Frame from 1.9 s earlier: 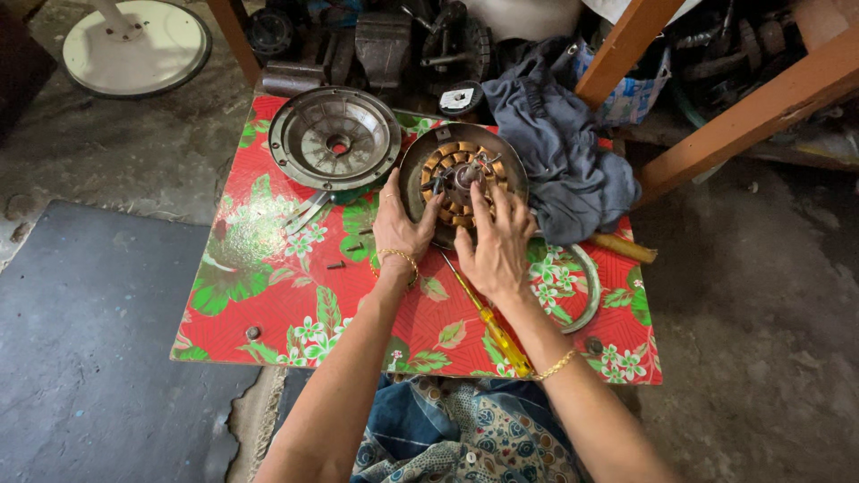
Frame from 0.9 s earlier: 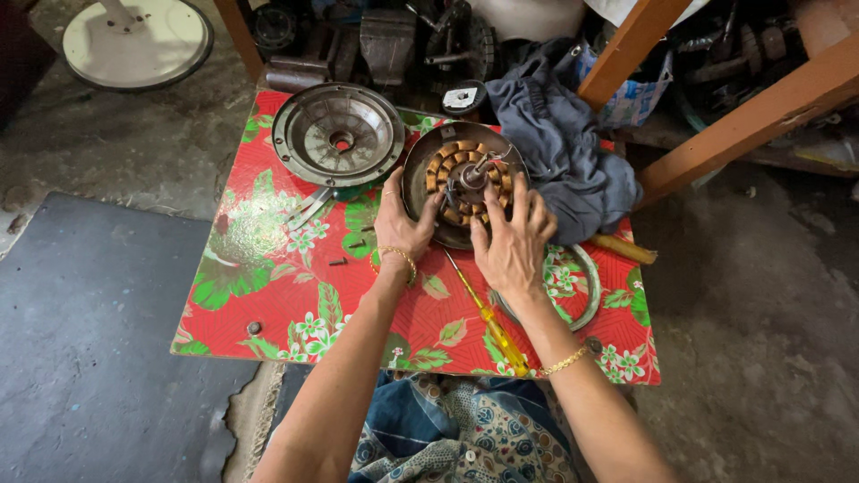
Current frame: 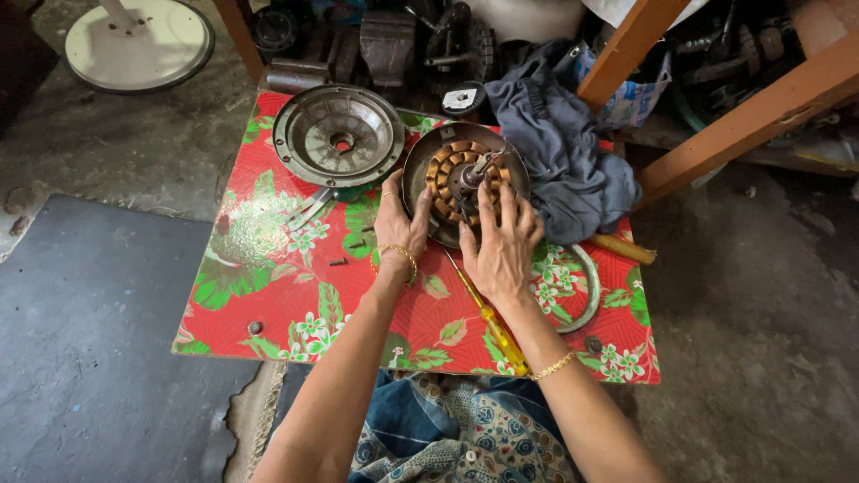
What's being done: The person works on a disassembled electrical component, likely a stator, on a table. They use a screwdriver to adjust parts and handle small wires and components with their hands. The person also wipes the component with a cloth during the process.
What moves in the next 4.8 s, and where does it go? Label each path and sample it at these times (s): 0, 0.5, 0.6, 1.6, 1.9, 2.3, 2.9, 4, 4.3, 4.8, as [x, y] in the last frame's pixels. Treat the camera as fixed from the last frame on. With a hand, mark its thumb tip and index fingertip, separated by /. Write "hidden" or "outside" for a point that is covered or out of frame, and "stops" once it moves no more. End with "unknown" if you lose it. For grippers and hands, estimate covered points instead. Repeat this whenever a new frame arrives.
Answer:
right hand: [461, 227]/[485, 183] [444, 211]/[463, 168] [435, 199]/[466, 156] [472, 222]/[468, 183] [486, 220]/[478, 186] [495, 204]/[504, 168] [484, 212]/[487, 178] [471, 217]/[482, 182] [468, 212]/[489, 176] [463, 214]/[489, 176]

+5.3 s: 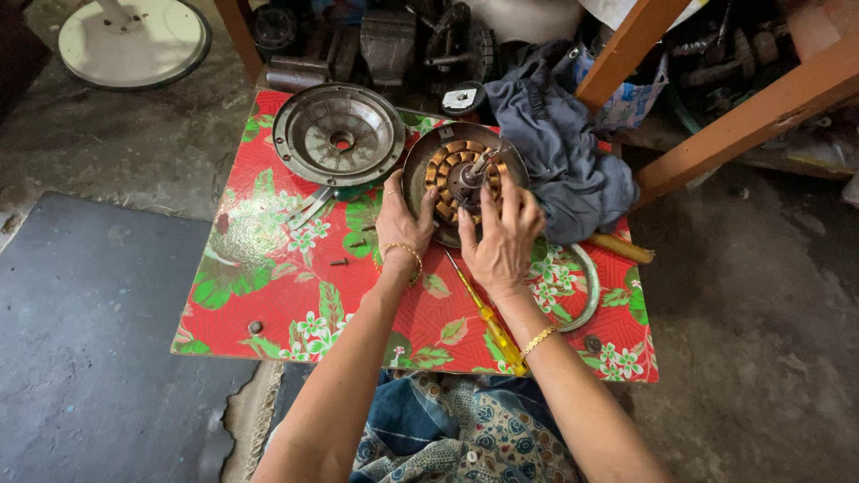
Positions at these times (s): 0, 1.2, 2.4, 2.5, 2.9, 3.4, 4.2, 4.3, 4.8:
right hand: [463, 214]/[487, 185] [467, 208]/[508, 168] [455, 218]/[484, 181] [458, 217]/[486, 182] [448, 216]/[488, 172] [463, 212]/[485, 180] [461, 214]/[471, 187] [469, 211]/[480, 185] [457, 218]/[483, 179]

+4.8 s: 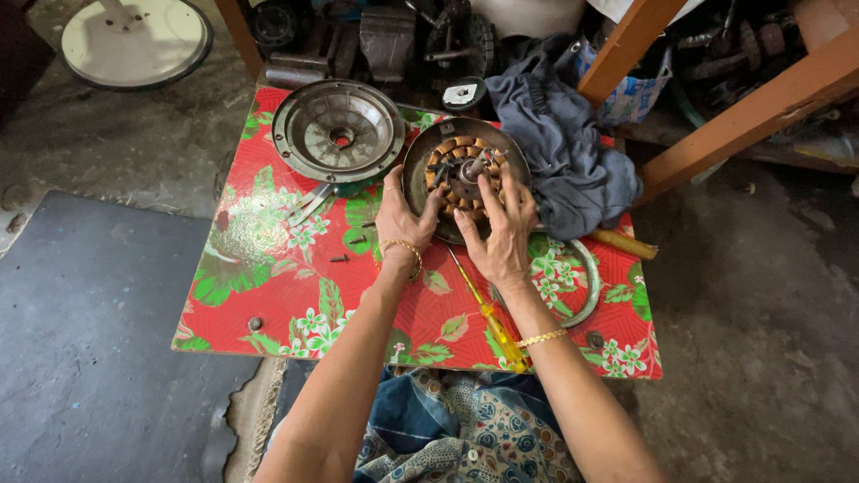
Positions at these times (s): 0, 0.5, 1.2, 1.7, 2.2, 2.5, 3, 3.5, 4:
left hand: [439, 191]/[399, 163] [441, 191]/[399, 164] [443, 193]/[400, 165] [444, 192]/[399, 163] [443, 191]/[399, 163] [443, 191]/[400, 162] [411, 190]/[395, 165] [422, 192]/[421, 173] [420, 199]/[420, 180]
right hand: [457, 214]/[483, 175] [452, 217]/[485, 171] [453, 215]/[470, 177] [556, 188]/[559, 169] [556, 187]/[578, 181] [562, 188]/[565, 186] [558, 189]/[583, 177] [557, 188]/[581, 192] [555, 184]/[570, 186]

